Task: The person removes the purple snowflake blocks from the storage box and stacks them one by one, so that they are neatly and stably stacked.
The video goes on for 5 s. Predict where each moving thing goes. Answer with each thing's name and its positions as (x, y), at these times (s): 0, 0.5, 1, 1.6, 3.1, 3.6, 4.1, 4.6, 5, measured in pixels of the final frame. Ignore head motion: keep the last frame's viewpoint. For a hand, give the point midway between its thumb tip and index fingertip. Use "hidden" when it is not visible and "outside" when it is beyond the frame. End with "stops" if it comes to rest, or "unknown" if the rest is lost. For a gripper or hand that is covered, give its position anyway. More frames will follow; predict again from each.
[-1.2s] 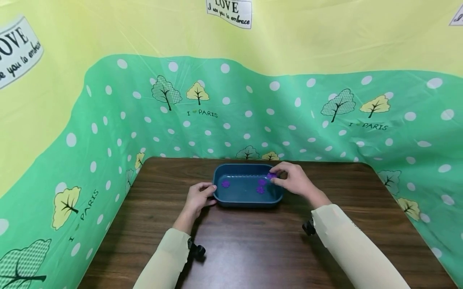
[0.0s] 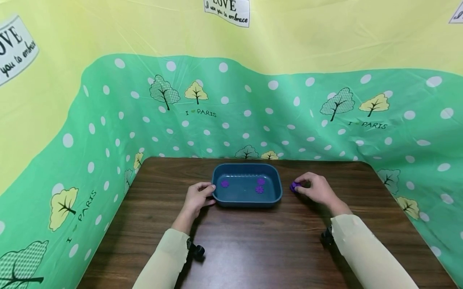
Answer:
right hand: (304, 185) (303, 188) (302, 187) (303, 184) (267, 181) (262, 187) (262, 190) stops

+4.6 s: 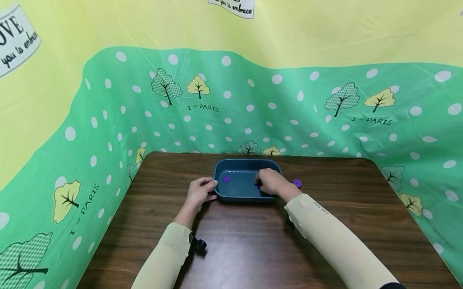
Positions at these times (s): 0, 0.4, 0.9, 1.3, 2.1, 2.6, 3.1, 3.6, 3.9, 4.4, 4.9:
purple snowflake block: (259, 185) (259, 185) (259, 186) (257, 185) (264, 175) (279, 171) (292, 175) (297, 180) stops
right hand: (266, 187) (265, 187) (264, 187) (263, 186) (270, 177) (284, 173) (299, 175) (305, 180) (305, 182) stops

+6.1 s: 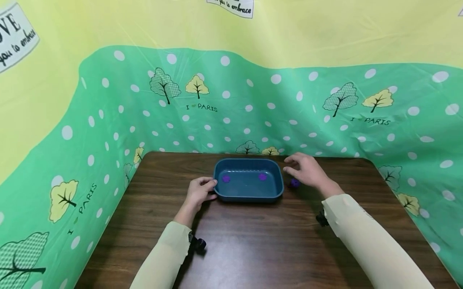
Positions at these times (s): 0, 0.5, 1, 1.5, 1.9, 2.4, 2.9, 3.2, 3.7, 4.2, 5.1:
purple snowflake block: (263, 177) (263, 177) (263, 177) (261, 176) (260, 176) (259, 176) (258, 176) (258, 177) (259, 174) (265, 169) (287, 172)
right hand: (293, 166) (274, 168) (264, 174) (264, 177) (266, 179) (265, 180) (264, 180) (263, 179) (265, 176) (271, 171) (293, 172)

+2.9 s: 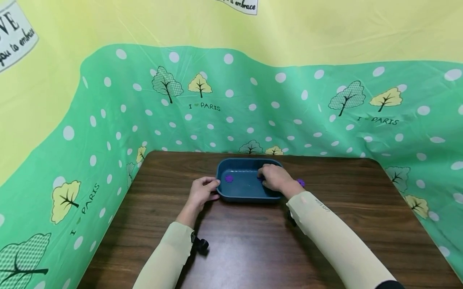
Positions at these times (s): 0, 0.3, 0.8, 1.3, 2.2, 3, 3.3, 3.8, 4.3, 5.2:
purple snowflake block: (262, 177) (261, 177) (262, 174) (269, 170) (291, 172) (300, 182) stops
right hand: (268, 180) (267, 179) (268, 177) (274, 171) (298, 173) (309, 183) (308, 183) (307, 184) (307, 179) (273, 169)

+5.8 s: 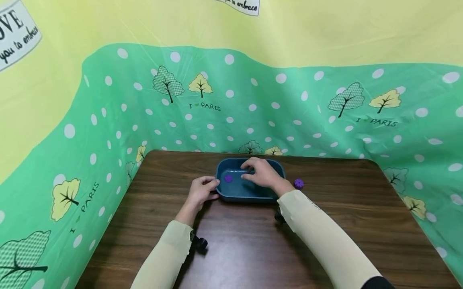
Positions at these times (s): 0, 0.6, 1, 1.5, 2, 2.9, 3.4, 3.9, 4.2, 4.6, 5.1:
purple snowflake block: (229, 179) (229, 179) (229, 179) (230, 179) (230, 181) (230, 181) (238, 178) (248, 175) (255, 172) (269, 171) (284, 172)
right hand: (248, 173) (236, 180) (235, 181) (235, 182) (235, 183) (235, 181) (243, 180) (253, 177) (260, 175) (274, 173) (289, 174)

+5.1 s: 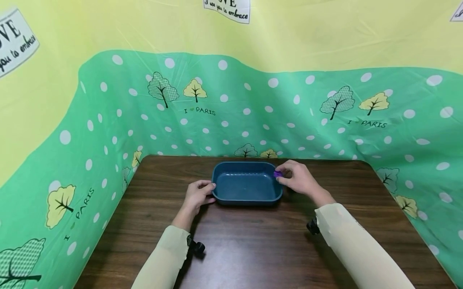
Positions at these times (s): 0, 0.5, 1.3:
purple snowflake block: (279, 174) (290, 178) (294, 184)
right hand: (284, 176) (297, 179) (302, 184)

